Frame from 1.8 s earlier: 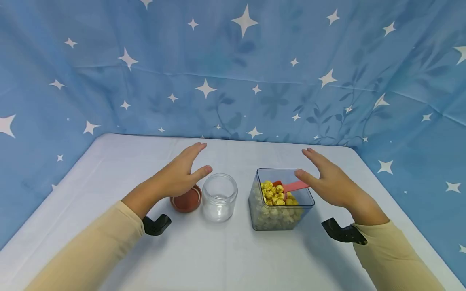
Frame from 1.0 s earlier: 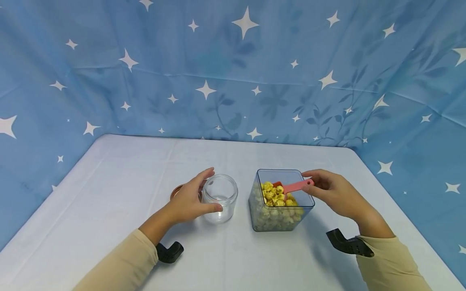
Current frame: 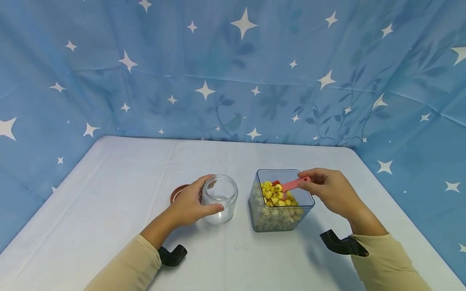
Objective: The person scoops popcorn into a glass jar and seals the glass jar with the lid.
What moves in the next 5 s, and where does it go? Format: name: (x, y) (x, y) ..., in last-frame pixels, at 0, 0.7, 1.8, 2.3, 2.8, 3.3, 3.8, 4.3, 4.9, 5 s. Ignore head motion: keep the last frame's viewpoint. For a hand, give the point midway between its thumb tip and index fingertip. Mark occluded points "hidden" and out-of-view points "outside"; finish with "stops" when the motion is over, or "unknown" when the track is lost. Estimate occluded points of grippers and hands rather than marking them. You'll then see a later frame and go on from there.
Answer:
pink plastic scoop: (285, 187) (290, 185) (296, 184) (290, 185) (291, 185) (294, 179) (292, 176) (278, 172) (263, 174) (261, 175)
right hand: (301, 181) (315, 176) (321, 178) (317, 178) (317, 178) (322, 175) (320, 171) (308, 166) (292, 165) (290, 166)

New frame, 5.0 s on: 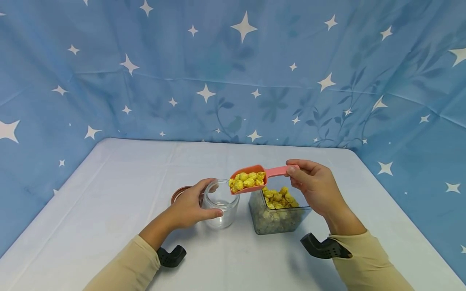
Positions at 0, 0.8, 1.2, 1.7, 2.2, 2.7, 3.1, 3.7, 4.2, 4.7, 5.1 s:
pink plastic scoop: (261, 176) (255, 177) (254, 177) (254, 177) (255, 178) (278, 176) (297, 176) (314, 180) (308, 180) (303, 182) (303, 181)
left hand: (223, 196) (223, 196) (223, 195) (223, 196) (223, 196) (223, 196) (223, 196) (241, 184) (271, 188) stops
right hand: (290, 167) (280, 165) (278, 164) (278, 165) (282, 165) (306, 168) (328, 170) (346, 174) (338, 173) (328, 172) (324, 172)

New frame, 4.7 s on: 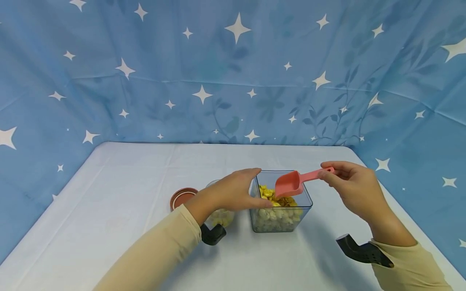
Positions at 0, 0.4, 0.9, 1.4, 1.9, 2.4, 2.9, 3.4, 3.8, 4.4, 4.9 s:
pink plastic scoop: (300, 180) (300, 180) (288, 186) (287, 185) (283, 184) (284, 181) (285, 181) (289, 181) (288, 183) (292, 182) (297, 180)
right hand: (324, 170) (321, 170) (307, 177) (307, 175) (304, 174) (309, 171) (310, 172) (314, 174) (312, 177) (318, 176) (323, 174)

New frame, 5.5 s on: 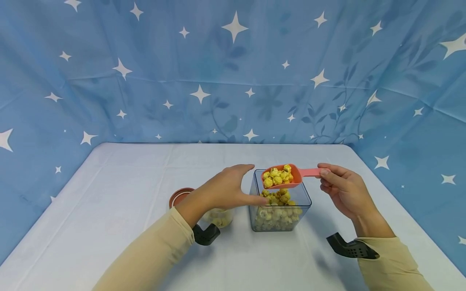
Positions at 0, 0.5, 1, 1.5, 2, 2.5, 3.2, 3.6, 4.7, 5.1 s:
pink plastic scoop: (295, 175) (282, 173) (267, 174) (257, 177) (253, 176) (252, 176) (252, 176) (259, 174) (302, 179) (302, 183)
left hand: (263, 184) (238, 185) (227, 192) (224, 194) (224, 193) (223, 193) (223, 194) (224, 193) (261, 180) (268, 184)
right hand: (322, 169) (310, 167) (294, 166) (285, 166) (279, 164) (277, 162) (277, 163) (287, 161) (331, 163) (324, 163)

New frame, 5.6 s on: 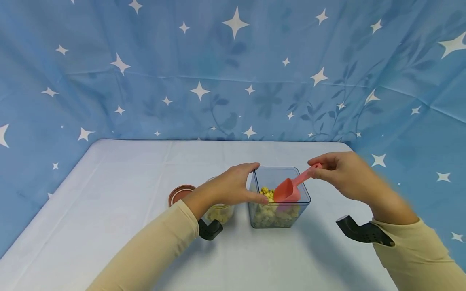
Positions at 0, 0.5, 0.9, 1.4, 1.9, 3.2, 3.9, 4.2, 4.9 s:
pink plastic scoop: (293, 185) (284, 189) (284, 190) (280, 188) (279, 188) (280, 183) (287, 181) (286, 178) (287, 176)
right hand: (313, 167) (304, 175) (305, 180) (301, 182) (299, 180) (301, 176) (310, 175) (310, 173) (312, 171)

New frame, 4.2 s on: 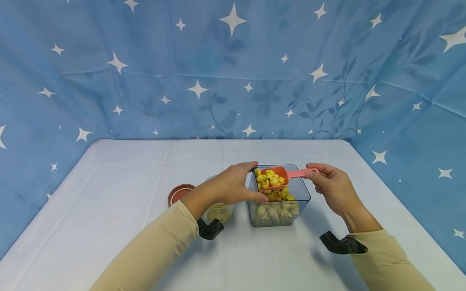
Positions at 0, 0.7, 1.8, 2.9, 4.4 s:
pink plastic scoop: (285, 176) (286, 174) (293, 169) (262, 167) (248, 172)
right hand: (310, 171) (311, 169) (320, 164) (290, 156) (270, 157)

